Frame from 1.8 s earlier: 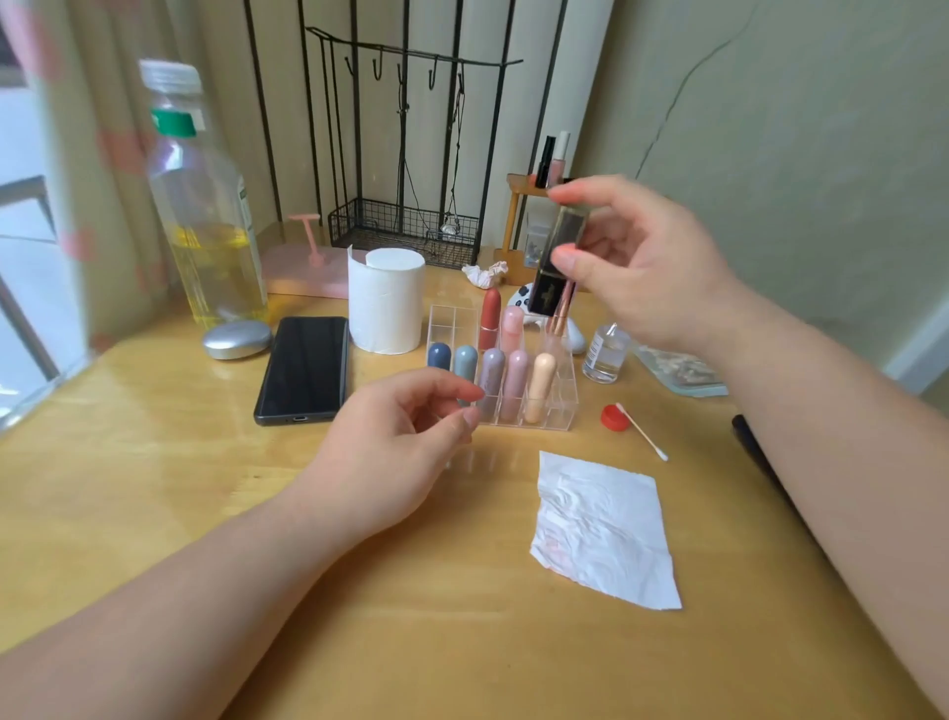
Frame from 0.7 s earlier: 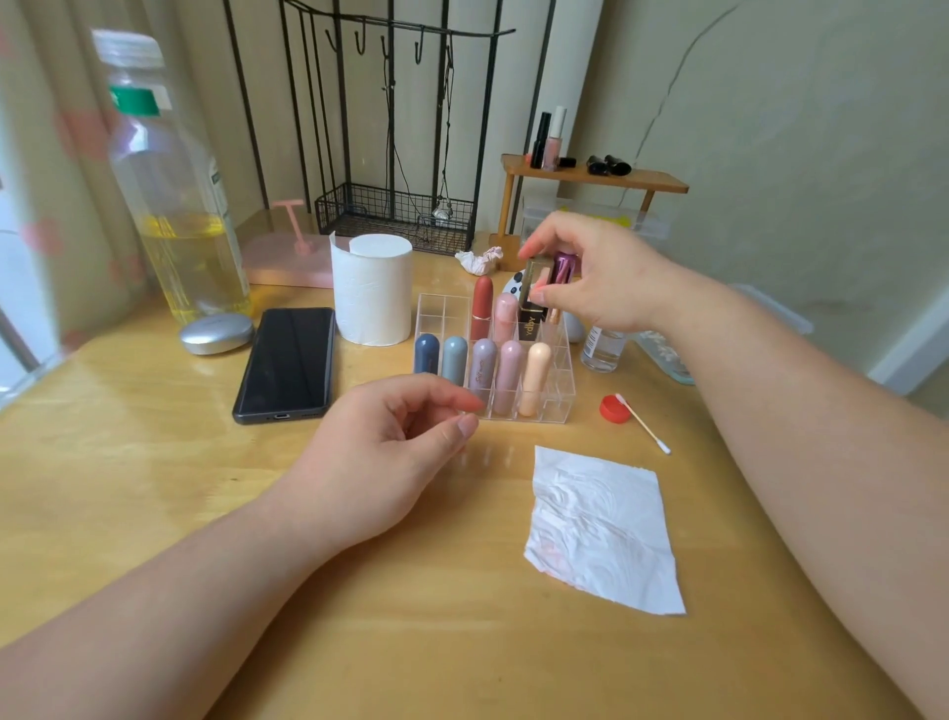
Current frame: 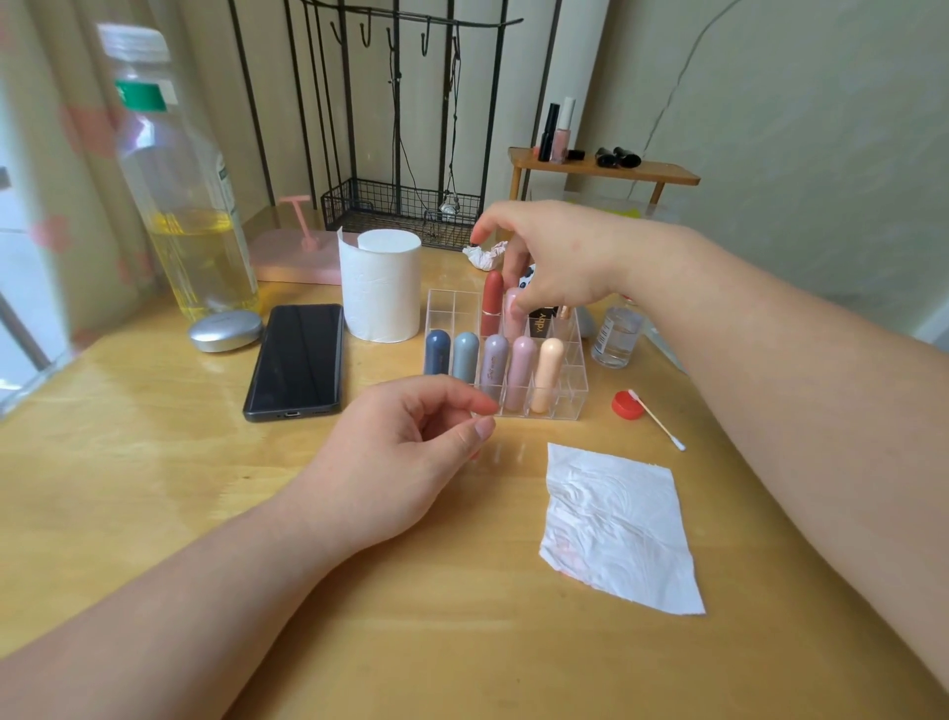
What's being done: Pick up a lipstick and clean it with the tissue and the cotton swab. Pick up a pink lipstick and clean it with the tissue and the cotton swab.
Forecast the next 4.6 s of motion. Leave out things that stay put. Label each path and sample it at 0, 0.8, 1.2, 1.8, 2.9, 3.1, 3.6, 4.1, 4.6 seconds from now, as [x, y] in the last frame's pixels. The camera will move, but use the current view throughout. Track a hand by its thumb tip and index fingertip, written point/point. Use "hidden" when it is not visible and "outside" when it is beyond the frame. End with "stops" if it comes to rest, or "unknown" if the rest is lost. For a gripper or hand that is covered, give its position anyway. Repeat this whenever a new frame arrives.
pink lipstick body: [512, 325] [526, 231] [525, 442] [508, 472] [502, 438] [502, 438] [502, 438] hidden hidden
translucent pink lipstick cap: [515, 300] [544, 195] [557, 411] [539, 451] [552, 432] [553, 429] [500, 412] [536, 454] [536, 437]
stained white tissue sheet: [620, 527] [620, 527] [620, 527] [620, 527] [620, 527] [620, 527] [584, 529] [661, 497] [629, 452]
left hand: [487, 419]/[496, 413] [487, 408]/[491, 405] [558, 476]/[525, 447] [537, 502]/[519, 470] [535, 460]/[499, 398] [562, 480]/[545, 422] [527, 415]/[491, 405] [550, 468]/[532, 456] [548, 455]/[524, 440]
right hand: [513, 308]/[472, 236] [546, 203]/[522, 119] [551, 423]/[547, 351] [516, 460]/[530, 460] [555, 455]/[580, 461] [553, 448]/[577, 447] [576, 583]/[596, 537] [690, 456]/[660, 440] [682, 309]/[553, 365]

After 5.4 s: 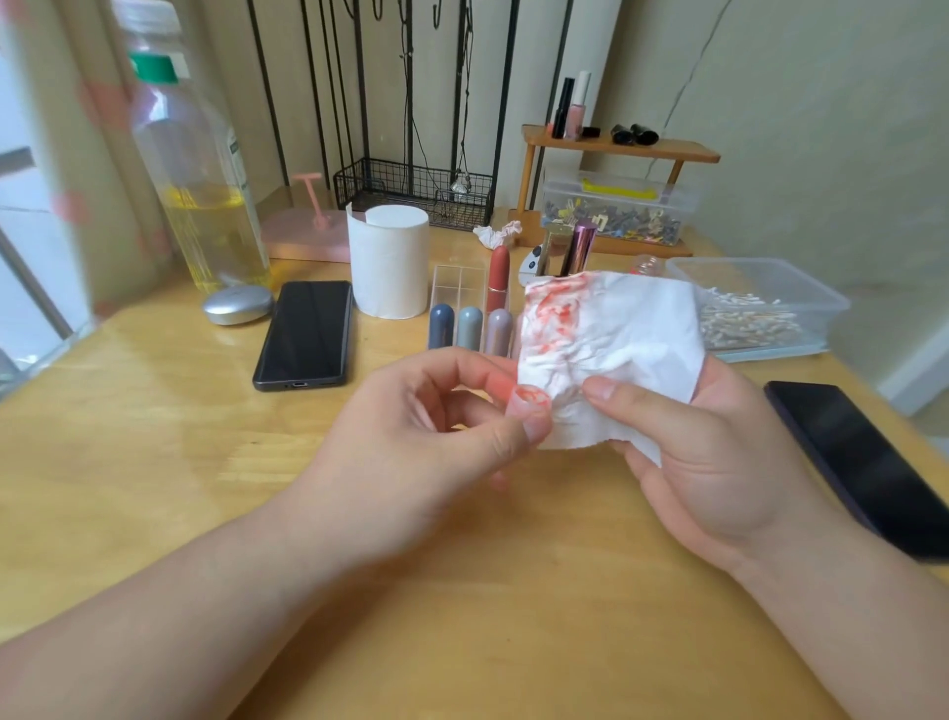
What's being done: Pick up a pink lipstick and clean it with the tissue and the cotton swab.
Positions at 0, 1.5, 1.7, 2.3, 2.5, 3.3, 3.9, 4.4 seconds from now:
stained white tissue sheet: [611, 353] hidden hidden hidden [652, 375] [595, 372] [637, 387] [613, 386]
left hand: [554, 421]/[520, 408] [517, 372]/[541, 419] unknown

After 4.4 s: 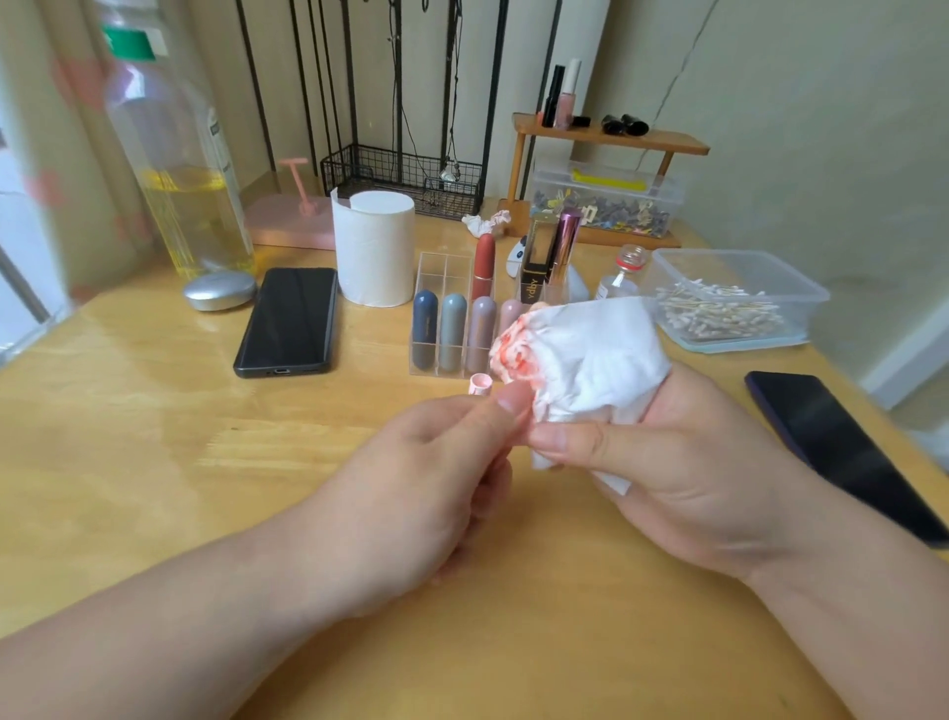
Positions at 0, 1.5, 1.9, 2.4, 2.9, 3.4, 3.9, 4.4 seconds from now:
translucent pink lipstick cap: hidden [505, 418] [495, 410] [513, 427] [517, 406] [522, 410] [514, 397] [445, 307]
stained white tissue sheet: [586, 368] [598, 366] [608, 363] [594, 374] [622, 343] [610, 349] [611, 348] [623, 435]
left hand: [538, 363]/[492, 473] [524, 356]/[488, 468] [506, 353]/[500, 440] [528, 369]/[497, 461] [517, 360]/[512, 479] [526, 372]/[509, 470] [529, 409]/[534, 425] [467, 327]/[487, 344]
right hand: [535, 440]/[505, 369] [538, 413]/[503, 371] [530, 420]/[520, 399] [546, 424]/[515, 399] [549, 402]/[536, 380] [541, 422]/[553, 404] [567, 398]/[532, 369] [614, 453]/[546, 423]

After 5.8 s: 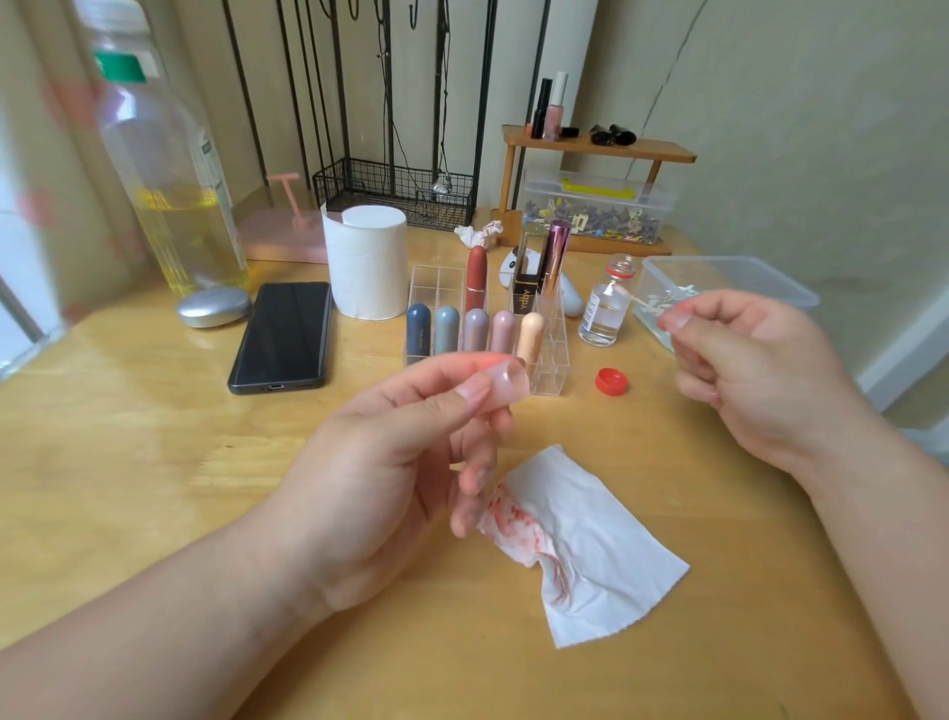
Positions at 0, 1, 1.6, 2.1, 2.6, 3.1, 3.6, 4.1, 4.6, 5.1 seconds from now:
translucent pink lipstick cap: [504, 383] [497, 393] [510, 407] [517, 411] [520, 414] [526, 409] [534, 422] [530, 420] [514, 405] [502, 394]
cotton swab: [652, 309] [577, 407] [591, 407] [585, 433] [582, 408] [587, 408] [587, 424] [590, 412] [587, 425] [637, 366]
left hand: [499, 397]/[535, 392] [507, 417]/[527, 406] [523, 434]/[540, 416] [534, 452]/[544, 398] [525, 423]/[539, 396] [521, 431]/[539, 396] [536, 452]/[552, 405] [531, 445]/[547, 401] [510, 429]/[527, 386] [503, 413]/[509, 382]
right hand: [667, 318]/[671, 327] [593, 418]/[578, 427] [593, 409]/[593, 425] [589, 443]/[599, 453] [592, 416]/[593, 413] [601, 414]/[603, 411] [596, 429]/[601, 431] [604, 418]/[607, 419] [605, 425]/[616, 441] [629, 378]/[644, 386]

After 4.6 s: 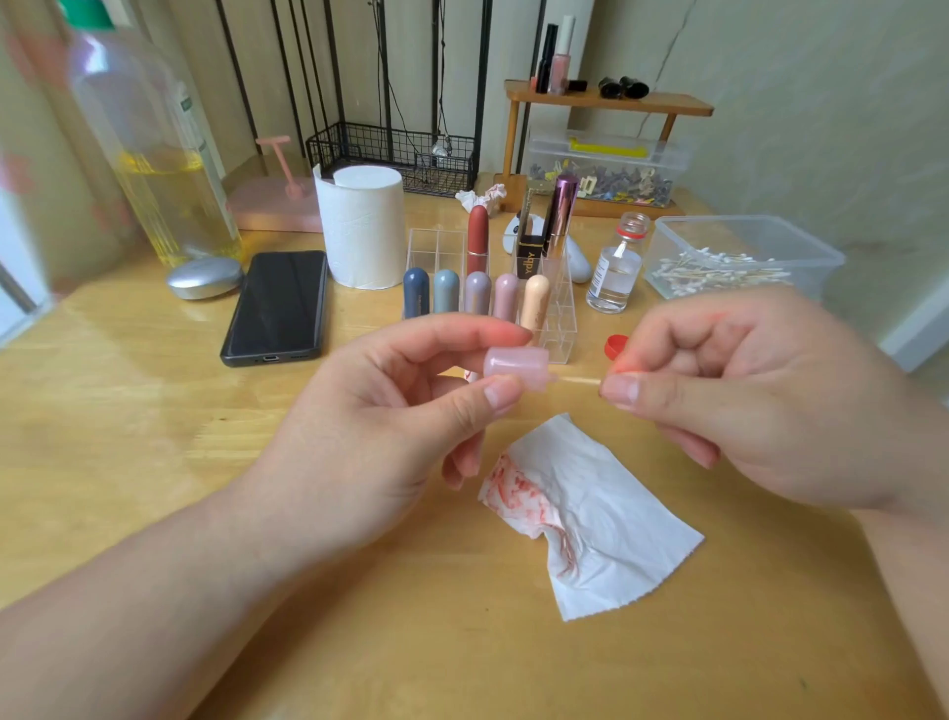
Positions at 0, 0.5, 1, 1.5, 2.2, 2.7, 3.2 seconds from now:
stained white tissue sheet: [590, 515] [590, 515] [590, 515] [590, 515] [593, 518] [657, 380] [633, 323]
cotton swab: [596, 382] [651, 324] [642, 357] [640, 357] [641, 355] hidden hidden
left hand: [511, 393]/[530, 348] [504, 375]/[511, 344] [514, 390]/[525, 357] [509, 379]/[524, 350] [502, 396]/[520, 374] [516, 409]/[528, 363] [507, 412]/[520, 358]
right hand: [616, 388]/[627, 405] [640, 342]/[657, 349] [636, 365]/[652, 374] [627, 364]/[657, 369] [561, 486]/[541, 446] [616, 347]/[532, 316] [641, 281]/[558, 245]

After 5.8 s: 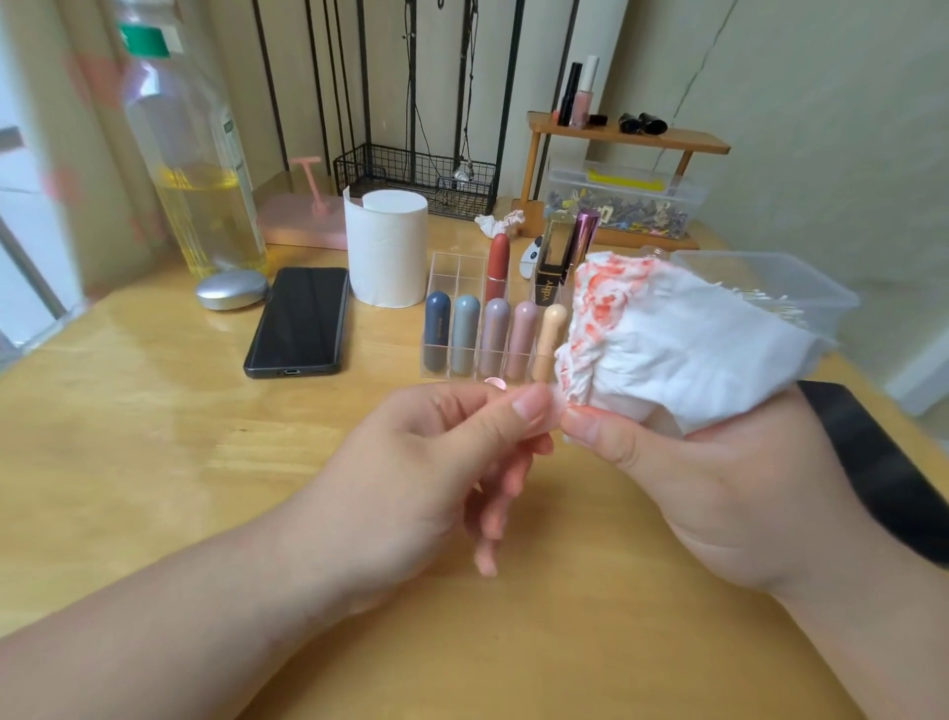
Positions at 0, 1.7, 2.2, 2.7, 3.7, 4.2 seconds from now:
translucent pink lipstick cap: [540, 407] [541, 409] [509, 385] [414, 312] [445, 407] [441, 406]
stained white tissue sheet: hidden hidden [623, 356] [614, 524] [568, 548] [568, 548]
left hand: [551, 405]/[542, 465] [563, 432]/[545, 430] [529, 413]/[498, 381] [426, 321]/[398, 321] [463, 404]/[445, 401] [458, 433]/[447, 390]

